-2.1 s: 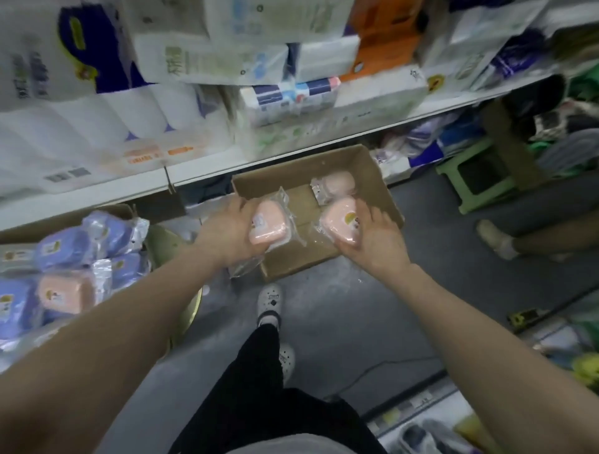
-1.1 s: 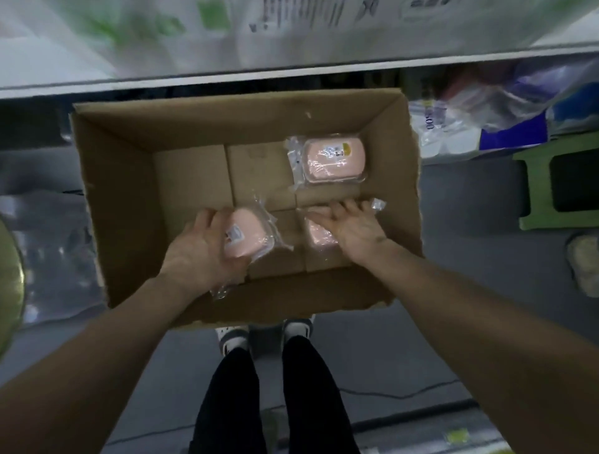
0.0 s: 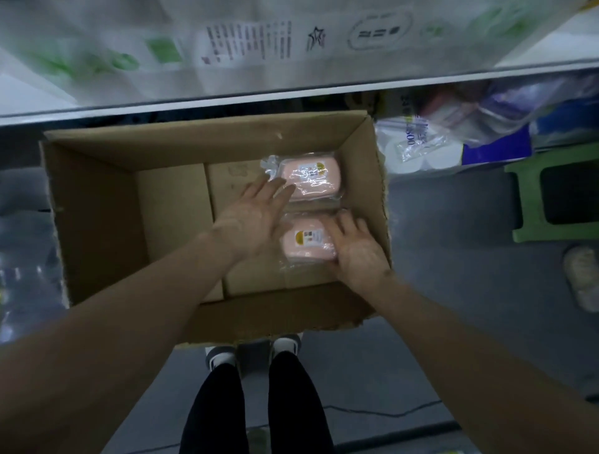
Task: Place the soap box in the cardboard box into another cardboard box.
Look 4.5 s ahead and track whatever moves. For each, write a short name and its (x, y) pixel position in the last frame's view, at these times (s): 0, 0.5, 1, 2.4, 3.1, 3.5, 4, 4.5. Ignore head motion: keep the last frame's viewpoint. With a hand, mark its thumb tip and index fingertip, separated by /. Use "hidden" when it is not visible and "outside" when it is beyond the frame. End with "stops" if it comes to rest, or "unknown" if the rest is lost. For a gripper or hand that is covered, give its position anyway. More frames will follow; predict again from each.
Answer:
pink soap box: (309, 240) (317, 227) stops
left hand: (293, 222)/(293, 177) (274, 208)/(296, 179) (235, 221)/(252, 181) outside outside outside outside unknown
right hand: (335, 259)/(323, 216) (332, 241)/(327, 216) (346, 270)/(339, 225) outside outside outside unknown

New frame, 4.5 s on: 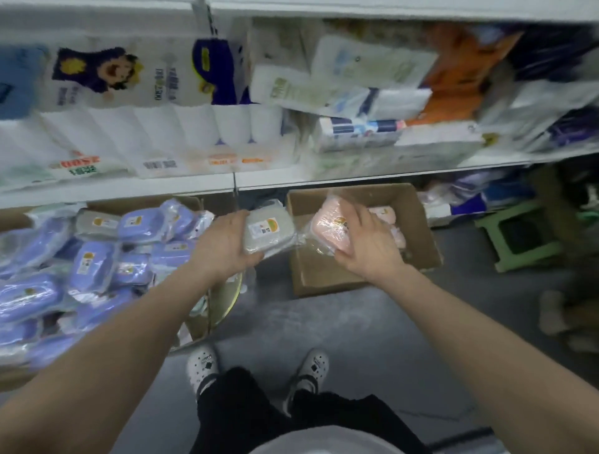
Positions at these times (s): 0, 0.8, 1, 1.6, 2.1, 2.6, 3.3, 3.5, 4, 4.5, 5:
pink soap box: (332, 225) (401, 224) (391, 217) (380, 215) stops
grey soap box: (268, 229) (356, 213) (356, 218) (356, 229) (357, 228) (315, 222) (309, 224) stops
left hand: (263, 257)/(247, 218) (351, 229)/(342, 201) (351, 232)/(343, 206) (353, 244)/(342, 221) (360, 241)/(349, 215) (300, 227)/(293, 203) (299, 225)/(294, 203) (305, 224)/(296, 207) (285, 240)/(271, 228) (154, 315)/(135, 295) (62, 324)/(43, 301)
right hand: (338, 256)/(346, 204) (401, 239)/(413, 214) (396, 229)/(398, 202) (395, 222)/(378, 200) (363, 243)/(353, 218) (325, 232)/(313, 215) (331, 224)/(322, 208) (345, 217)/(335, 198) (325, 216)/(306, 193) (203, 257)/(185, 234) (119, 248)/(111, 225)

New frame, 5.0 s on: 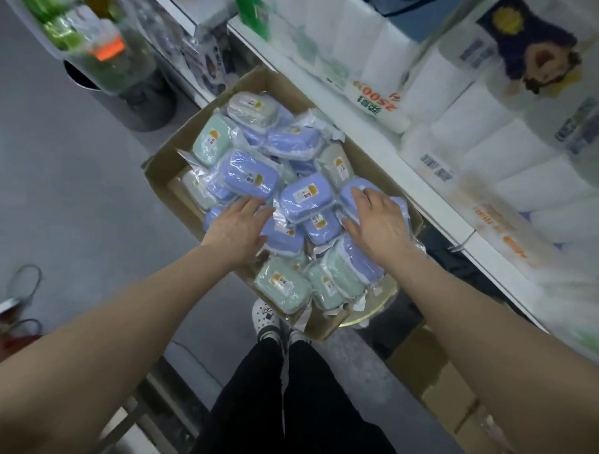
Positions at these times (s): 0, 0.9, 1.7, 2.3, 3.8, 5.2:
grey soap box: (252, 110) (259, 113) (262, 102) (322, 173) (488, 371) (528, 370)
grey soap box: (335, 165) (333, 161) (334, 138) (415, 256) (529, 394) (510, 402)
left hand: (262, 240)/(267, 209) (250, 127)/(262, 90) (249, 125)/(258, 80) (300, 195)/(323, 139) (472, 387)/(488, 346) (495, 410)/(517, 370)
right hand: (348, 224)/(362, 197) (317, 172)/(344, 155) (314, 153)/(351, 124) (386, 266)/(452, 257) (518, 410)/(544, 388) (499, 419)/(519, 390)

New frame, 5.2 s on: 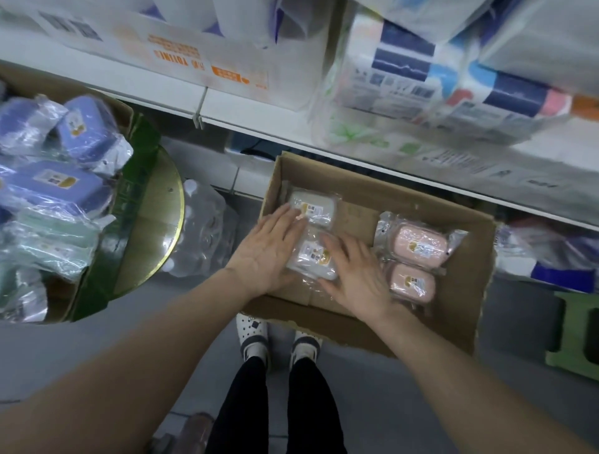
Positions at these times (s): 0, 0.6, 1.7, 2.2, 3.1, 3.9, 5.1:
grey soap box: (314, 255) (307, 202) (305, 210) (305, 210) hidden hidden hidden
left hand: (299, 274)/(301, 216) (258, 228)/(262, 187) outside outside outside outside outside
right hand: (318, 280)/(323, 236) (322, 223)/(315, 193) (159, 233)/(121, 142) outside outside outside outside

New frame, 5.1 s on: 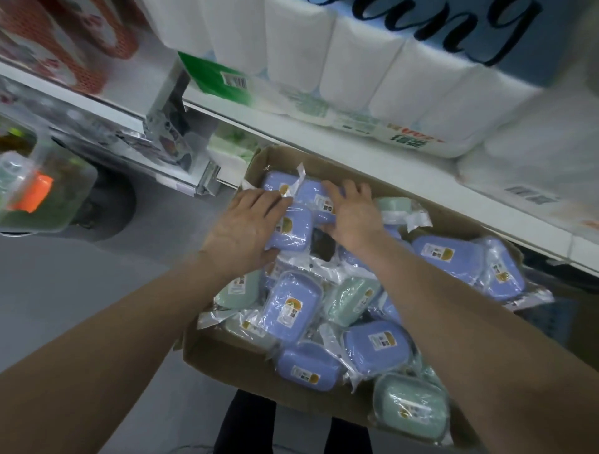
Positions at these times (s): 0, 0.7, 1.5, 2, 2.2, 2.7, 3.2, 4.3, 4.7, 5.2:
blue soap box: (284, 227) (291, 234) (269, 230) stops
blue soap box: (314, 200) (304, 191) hidden hidden hidden hidden hidden hidden hidden hidden
blue soap box: hidden (348, 250) (297, 181) (303, 186) stops
green soap box: (239, 286) (239, 286) (235, 288) (229, 304) (227, 318) (202, 328) (205, 338) (334, 320) (397, 344) (442, 246)
blue soap box: (291, 305) (291, 305) (291, 305) (291, 305) (284, 312) (279, 279) (250, 291) (252, 303) stops
grey soap box: (251, 329) (251, 329) (251, 329) (251, 329) (251, 329) (251, 329) (251, 329) (254, 345) (274, 367) (357, 299)
left hand: (273, 256)/(282, 202) (285, 249)/(304, 202) (241, 279)/(236, 227) (225, 307)/(221, 266) (221, 326)/(207, 282) (188, 333)/(170, 297) (190, 338)/(178, 301) (236, 366)/(259, 317) (258, 396)/(263, 324) (337, 328)/(344, 270)
right hand: (320, 223)/(327, 179) (350, 240)/(358, 223) (301, 204)/(306, 163) (329, 296)/(294, 268) (308, 318)/(263, 299) (286, 313)/(295, 264) (254, 313)/(268, 280) (327, 347)/(361, 306) (380, 372)/(429, 338) (442, 277)/(458, 230)

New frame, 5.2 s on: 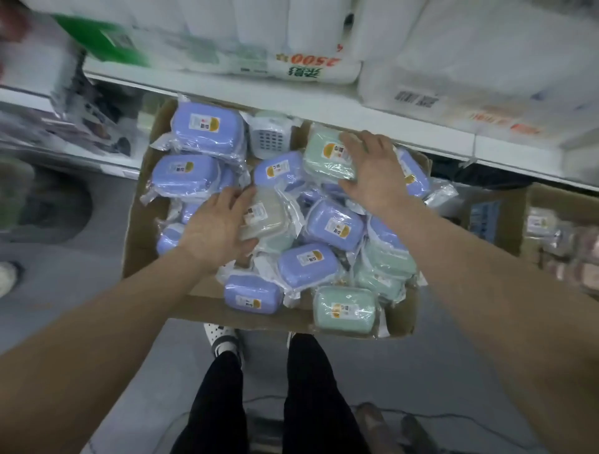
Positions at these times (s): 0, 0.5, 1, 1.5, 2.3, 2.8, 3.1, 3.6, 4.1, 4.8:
green soap box: (332, 153) (309, 153) (314, 154) (314, 154) (314, 154) (314, 154) (314, 154) (314, 154) (314, 154) hidden
grey soap box: (262, 213) (264, 210) (230, 239) (174, 296) (189, 277) (192, 274) (189, 266) (328, 271) outside outside
blue soap box: (308, 265) (308, 265) (301, 267) (254, 231) (192, 221) (192, 221) (192, 221) (192, 221) (192, 221) hidden
grey soap box: hidden hidden hidden hidden (246, 224) (248, 210) (263, 200) (550, 315) outside outside
left hand: (253, 245)/(248, 192) (258, 240)/(250, 190) (227, 268)/(211, 219) (162, 328)/(163, 275) (175, 306)/(178, 254) (177, 304)/(179, 252) (172, 306)/(170, 241) (297, 310)/(324, 217) outside outside
right hand: (342, 184)/(346, 138) (327, 178)/(319, 140) (304, 290)/(297, 247) (248, 264)/(259, 214) (257, 245)/(252, 197) (239, 235)/(263, 191) (236, 232)/(289, 176) (520, 364)/(594, 282) outside outside

